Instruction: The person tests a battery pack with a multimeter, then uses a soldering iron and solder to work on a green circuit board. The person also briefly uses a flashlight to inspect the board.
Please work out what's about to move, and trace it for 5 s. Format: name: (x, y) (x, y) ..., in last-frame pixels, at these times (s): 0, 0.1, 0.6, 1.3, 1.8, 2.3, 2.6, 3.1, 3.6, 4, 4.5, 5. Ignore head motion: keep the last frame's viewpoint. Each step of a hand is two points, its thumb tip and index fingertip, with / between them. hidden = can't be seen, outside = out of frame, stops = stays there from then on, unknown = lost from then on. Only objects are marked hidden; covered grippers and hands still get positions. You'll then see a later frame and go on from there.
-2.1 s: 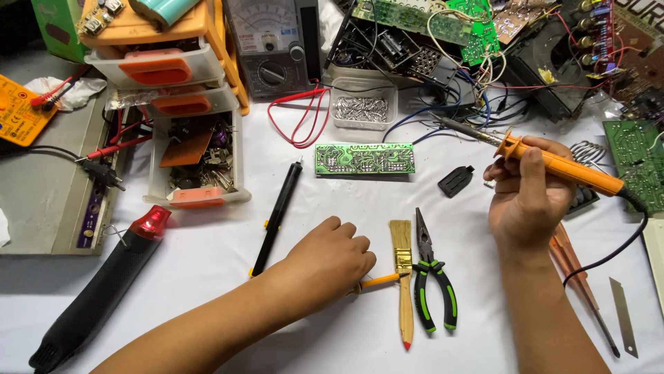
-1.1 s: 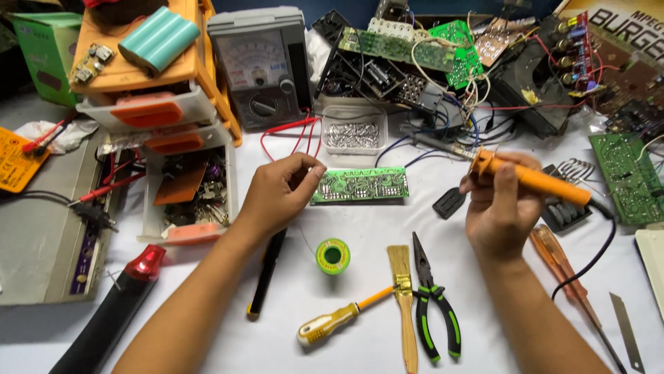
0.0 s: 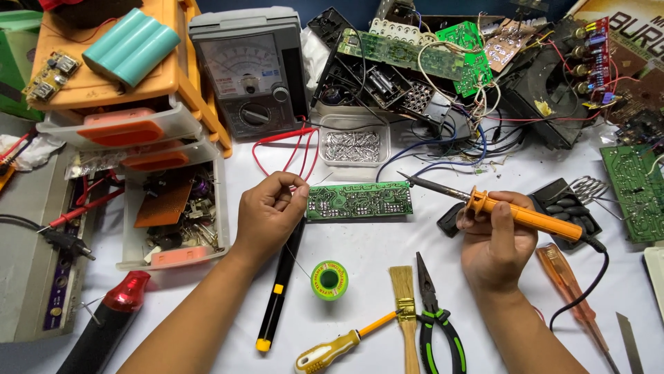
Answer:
orange soldering iron: (500, 210) (499, 210) (496, 218) (452, 199) (446, 214) (453, 213) (446, 212) stops
thin solder wire: (307, 188) (312, 189) (298, 188) (291, 187) (304, 184) (319, 188) (316, 190) (321, 192) (320, 197) stops
left hand: (304, 191)/(305, 192) (309, 194)/(308, 194) (295, 188)/(294, 190) (287, 185)/(290, 189) (297, 185)/(299, 189) (314, 190)/(314, 191) (313, 191)/(314, 191) (316, 193)/(319, 192) (317, 195)/(319, 196) stops
right hand: (504, 204)/(494, 195) (504, 204)/(494, 196) (501, 208)/(491, 203) (454, 189)/(446, 190) (441, 204)/(436, 205) (449, 204)/(445, 207) (441, 203)/(436, 204) stops

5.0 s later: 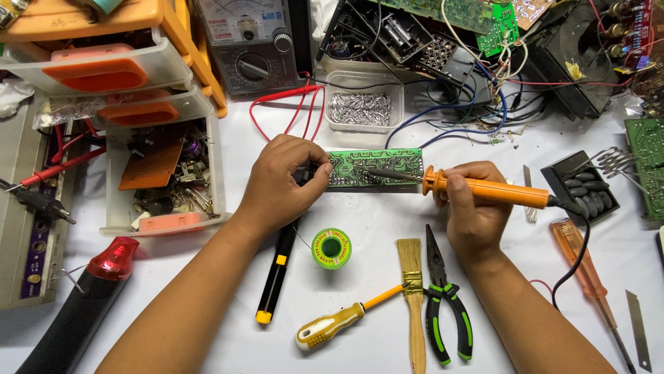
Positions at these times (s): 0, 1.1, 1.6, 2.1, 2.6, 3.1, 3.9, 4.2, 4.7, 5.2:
orange soldering iron: (461, 186) (455, 186) (457, 187) (456, 189) (455, 190) (459, 189) (463, 187) (464, 187) (485, 182) (479, 189)
right hand: (458, 176)/(449, 177) (451, 177)/(442, 178) (453, 178)/(445, 178) (452, 180)/(444, 180) (450, 180)/(443, 181) (457, 177)/(449, 179) (460, 177)/(452, 179) (460, 178)/(453, 180) (484, 171)/(474, 173) (477, 178)/(468, 179)

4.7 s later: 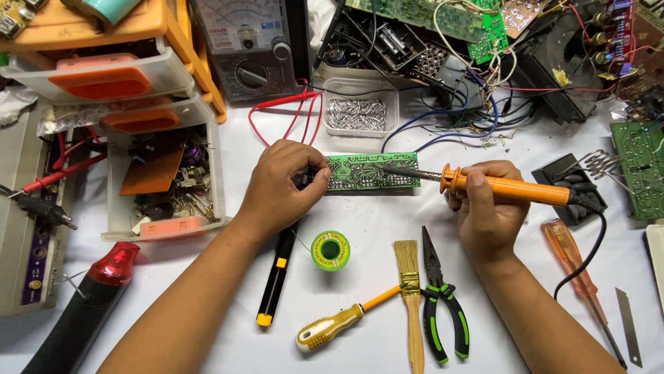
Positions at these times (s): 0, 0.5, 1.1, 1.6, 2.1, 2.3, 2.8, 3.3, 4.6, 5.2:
orange soldering iron: (478, 184) (472, 191) (463, 194) (463, 194) (463, 192) (465, 193) (463, 193) (465, 194) (469, 196) (463, 196)
left hand: (325, 169)/(326, 169) (332, 166)/(332, 163) (316, 160)/(319, 159) (316, 162)/(315, 158) (320, 161)/(319, 160) (321, 160)/(321, 159) (322, 162)/(322, 160) (322, 161)/(323, 160) (328, 172)/(328, 172) (329, 174)/(330, 173)
right hand: (477, 174)/(467, 175) (470, 180)/(461, 182) (462, 186)/(452, 186) (460, 184)/(451, 184) (461, 184)/(451, 184) (463, 184)/(452, 183) (459, 184)/(451, 184) (463, 186)/(454, 184) (467, 186)/(458, 186) (460, 188)/(452, 188)

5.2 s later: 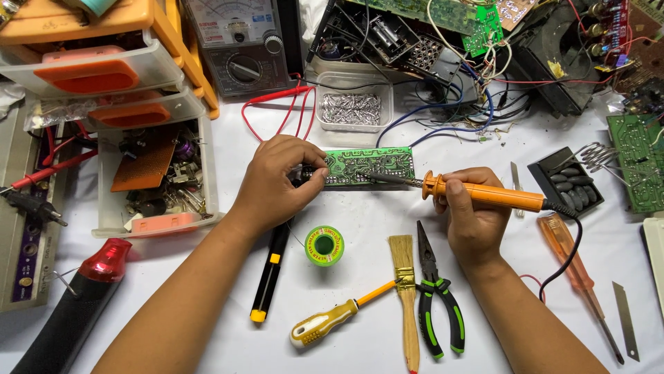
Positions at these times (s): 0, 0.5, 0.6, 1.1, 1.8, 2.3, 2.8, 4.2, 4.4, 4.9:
orange soldering iron: (458, 189) (457, 190) (457, 190) (455, 191) (457, 190) (480, 184) (474, 184) stops
right hand: (455, 181)/(447, 181) (455, 181)/(447, 182) (455, 181)/(447, 182) (453, 183)/(445, 183) (457, 181)/(448, 181) (479, 173)/(469, 175) (474, 174)/(463, 175) stops

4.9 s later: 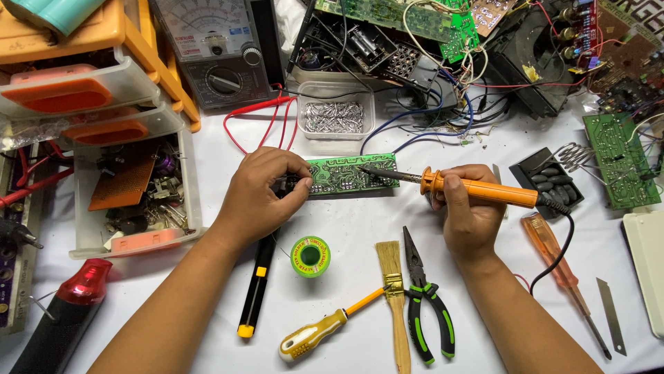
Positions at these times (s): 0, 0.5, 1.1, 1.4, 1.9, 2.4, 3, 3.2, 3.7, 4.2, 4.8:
orange soldering iron: (455, 185) (460, 185) (451, 187) (451, 186) (458, 188) (474, 182) (469, 184) stops
right hand: (452, 175)/(444, 175) (456, 175)/(447, 176) (449, 178)/(440, 177) (448, 177)/(440, 177) (453, 177)/(446, 179) (472, 170)/(462, 173) (467, 170)/(457, 175) stops

